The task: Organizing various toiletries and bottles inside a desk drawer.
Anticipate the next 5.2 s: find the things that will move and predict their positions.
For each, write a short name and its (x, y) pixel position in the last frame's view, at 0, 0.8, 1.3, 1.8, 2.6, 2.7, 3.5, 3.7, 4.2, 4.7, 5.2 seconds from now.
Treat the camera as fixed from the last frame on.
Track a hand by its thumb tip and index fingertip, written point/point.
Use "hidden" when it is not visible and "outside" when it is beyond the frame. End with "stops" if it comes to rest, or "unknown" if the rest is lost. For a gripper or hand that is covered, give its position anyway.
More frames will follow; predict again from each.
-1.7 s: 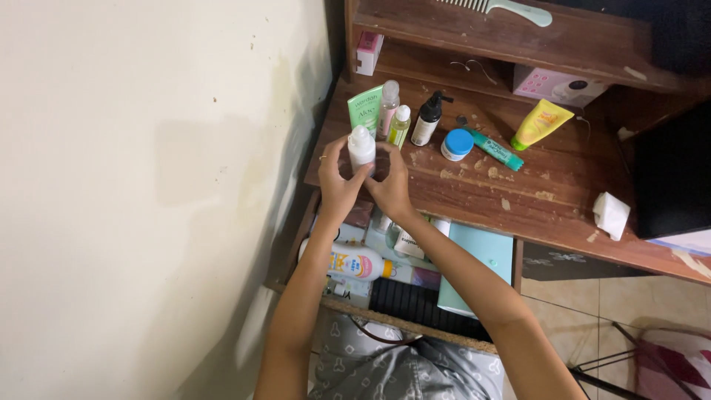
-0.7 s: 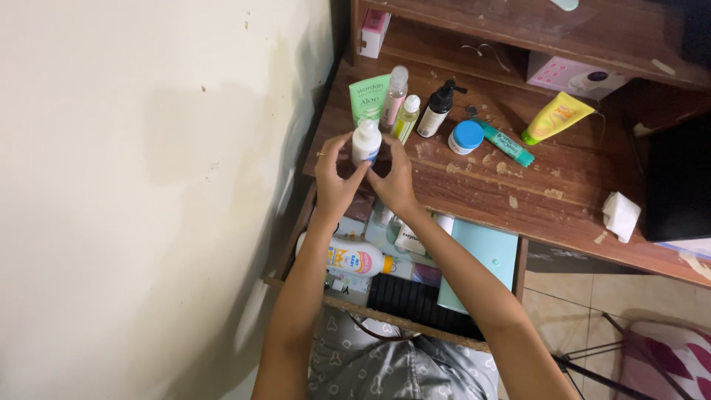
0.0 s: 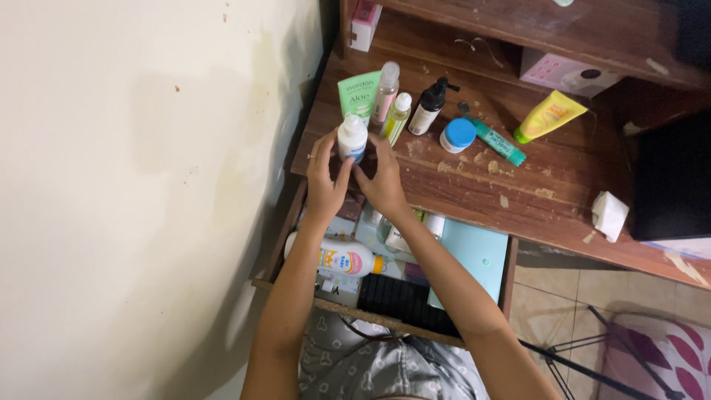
white baby powder bottle with orange cap: (340, 258) (340, 258) (340, 250) (363, 232) (425, 177) (431, 163) (393, 145) stops
small clear bottle with green label and white cap: hidden (319, 224) (319, 224) (319, 224) (319, 224) (319, 224) (319, 224) (319, 224) (319, 224) (331, 220) (335, 222)
left hand: (351, 156)/(338, 129) (333, 177)/(331, 156) (337, 261)/(344, 228) (360, 254)/(358, 219) (415, 211)/(390, 165) (406, 206)/(384, 165) (389, 199)/(368, 161) (387, 199)/(369, 160) (375, 198)/(368, 161) (320, 226)/(330, 209) (329, 233)/(331, 215)
right hand: (355, 167)/(366, 133) (362, 171)/(367, 139) (382, 223)/(378, 211) (399, 224)/(395, 207) (407, 207)/(422, 180) (411, 190)/(429, 161) (383, 170)/(396, 145) (384, 168)/(395, 147) (389, 174)/(403, 144) (409, 203)/(415, 177) (401, 220)/(399, 205)

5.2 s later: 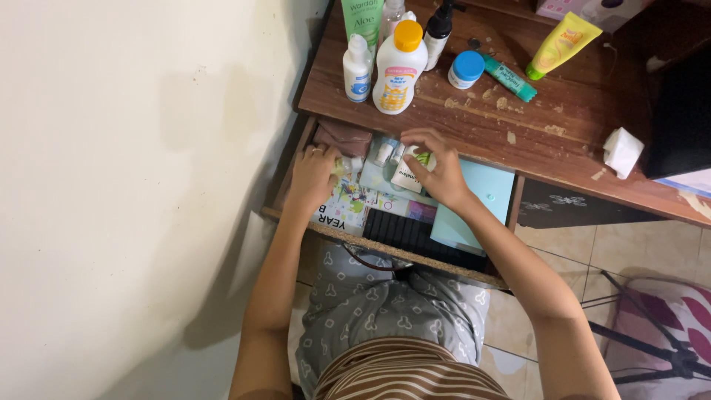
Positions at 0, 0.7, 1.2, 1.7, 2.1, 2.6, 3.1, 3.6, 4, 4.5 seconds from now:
small clear bottle with green label and white cap: (340, 164) (419, 166) (443, 165) (435, 162) (456, 118) (438, 73) (429, 60) (427, 70) stops
small jar with blue lid: (465, 69) (465, 69) (465, 69) (465, 69) (465, 69) (465, 69) (465, 69) (475, 69) (467, 59) (471, 44)
left hand: (335, 178)/(336, 159) (416, 186)/(410, 149) (443, 183)/(435, 150) (443, 177)/(429, 146) (441, 165)/(430, 116) (417, 145)/(422, 121) (408, 136)/(419, 103) (403, 136)/(413, 100) (403, 139)/(412, 104) (404, 140)/(412, 108)
right hand: (406, 157)/(404, 141) (434, 170)/(427, 149) (436, 175)/(440, 152) (449, 159)/(439, 137) (450, 129)/(461, 102) (434, 87)/(449, 59) (425, 85)/(434, 51) (464, 80)/(488, 37) (463, 75)/(485, 35) (459, 61)/(479, 32)

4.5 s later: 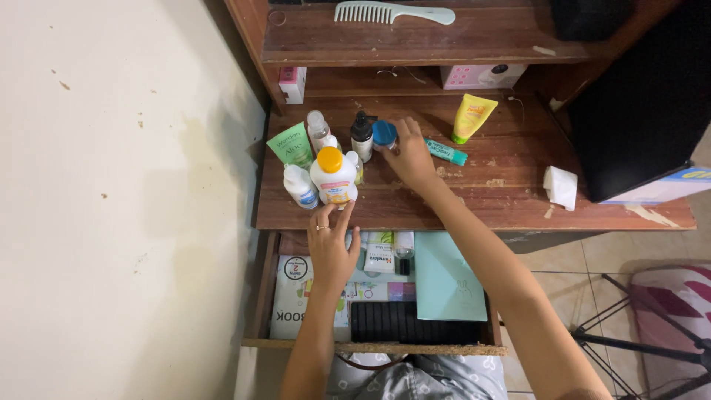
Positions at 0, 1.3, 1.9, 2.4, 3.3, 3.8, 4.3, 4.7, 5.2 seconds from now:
clear bottle with white label and black cap: (404, 243) (404, 243) hidden hidden (389, 247) (376, 248) (322, 231) (263, 209) (261, 198)
left hand: (356, 229)/(352, 202) (358, 245)/(356, 235) (356, 251)/(355, 235) (355, 253)/(356, 238) (353, 254)/(357, 239) (377, 267)/(360, 234) (334, 252)/(309, 227) (268, 221)/(244, 202) (267, 209)/(244, 192)
right hand: (381, 148)/(388, 123) (404, 218)/(395, 209) (407, 240)/(398, 236) (404, 242)/(397, 239) (396, 262)/(375, 251) (385, 257)/(373, 225) (349, 249)/(336, 215) (333, 248)/(319, 235) (320, 251)/(306, 242)

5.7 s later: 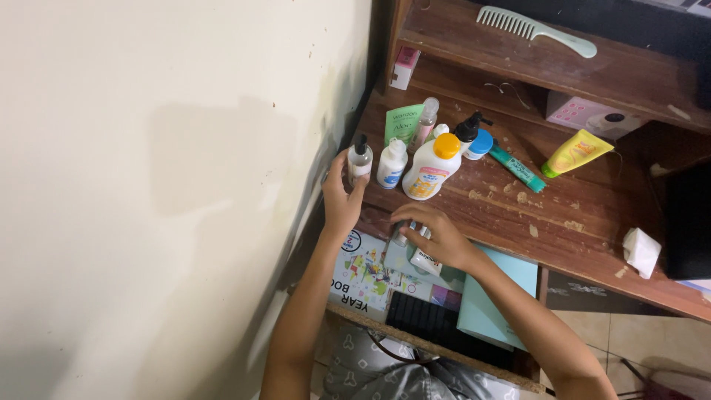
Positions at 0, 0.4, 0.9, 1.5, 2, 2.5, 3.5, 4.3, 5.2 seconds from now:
white and green Himalaya face wash tube: (428, 256) (428, 256) (428, 256) (428, 256) (445, 254) (451, 261) (475, 252) (474, 238) (521, 164)
left hand: (365, 174)/(353, 150) (368, 171)/(354, 144) (364, 182)/(331, 152) (423, 254)/(428, 235) (410, 254)/(429, 235) (409, 255)/(428, 234) (474, 289)/(466, 247) (456, 254)/(451, 235) (476, 236)/(480, 209)
right hand: (403, 232)/(393, 219) (401, 233)/(393, 220) (431, 246)/(422, 232) (457, 256)/(436, 233) (457, 259)/(438, 243) (455, 276)/(436, 261) (471, 256)/(486, 231) (485, 240)/(486, 238) (538, 160)/(538, 161)

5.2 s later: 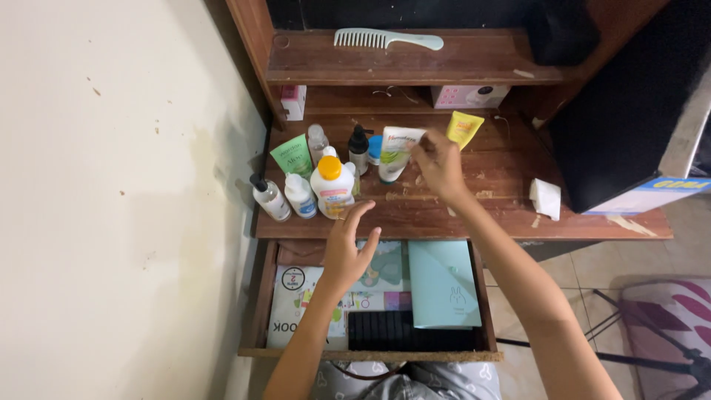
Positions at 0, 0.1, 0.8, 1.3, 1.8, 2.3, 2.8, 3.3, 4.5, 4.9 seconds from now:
white and green Himalaya face wash tube: (397, 153) (389, 157) (379, 160) (367, 151) stops
slim pale blue spray bottle: (339, 241) (339, 241) (339, 241) (339, 241) (339, 241) (338, 248) (337, 254) (360, 240) (365, 222) (367, 178)
left hand: (378, 228)/(371, 203) (378, 228)/(373, 204) (376, 228)/(370, 205) (367, 232)/(362, 210) (338, 249)/(336, 240) (329, 253)/(327, 245) (316, 248)/(317, 239) (360, 264)/(343, 235) (359, 258)/(338, 230) (350, 254)/(334, 229)
right hand: (410, 145)/(411, 146) (401, 148)/(405, 151) (388, 151)/(391, 146) (397, 158)/(405, 133) (370, 234)/(362, 227) (352, 252)/(339, 239) (350, 264)/(334, 253) (381, 223)/(371, 213) (364, 233)/(368, 203) (366, 188)/(369, 158)

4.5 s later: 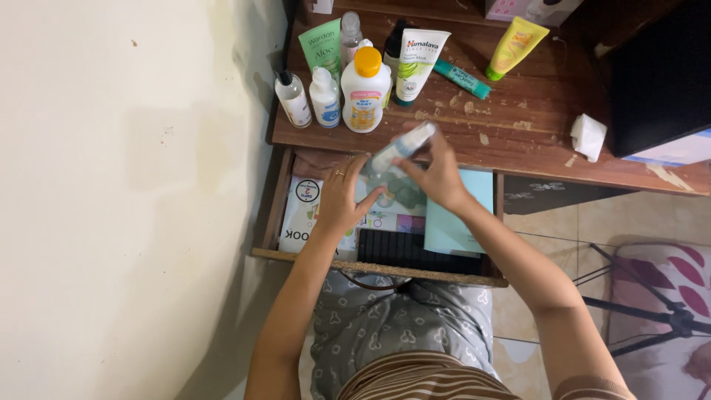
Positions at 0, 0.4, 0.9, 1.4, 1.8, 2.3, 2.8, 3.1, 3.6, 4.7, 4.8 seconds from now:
slim pale blue spray bottle: (400, 149) (411, 99) (400, 98) (394, 98) stops
tiny vial with black cap: (379, 169) (379, 169) (379, 169) (379, 169) (379, 169) (380, 166) (379, 189) (402, 165) (383, 168) (303, 131) (304, 131)
left hand: (383, 188)/(367, 155) (373, 183)/(362, 153) (371, 183)/(362, 155) (371, 182)/(361, 155) (364, 178)/(356, 153) (361, 174)/(354, 151) (357, 171)/(352, 150) (363, 169)/(359, 147) (386, 179)/(389, 161) (311, 133)/(297, 125) (311, 134)/(297, 125)
right hand: (395, 162)/(405, 128) (406, 112)/(416, 76) (397, 112)/(407, 83) (401, 118)/(416, 79) (396, 173)/(390, 162) (391, 188)/(378, 169) (391, 203)/(383, 191) (409, 186)/(410, 159) (395, 188)/(391, 163) (364, 185)/(357, 175) (366, 186)/(359, 174)

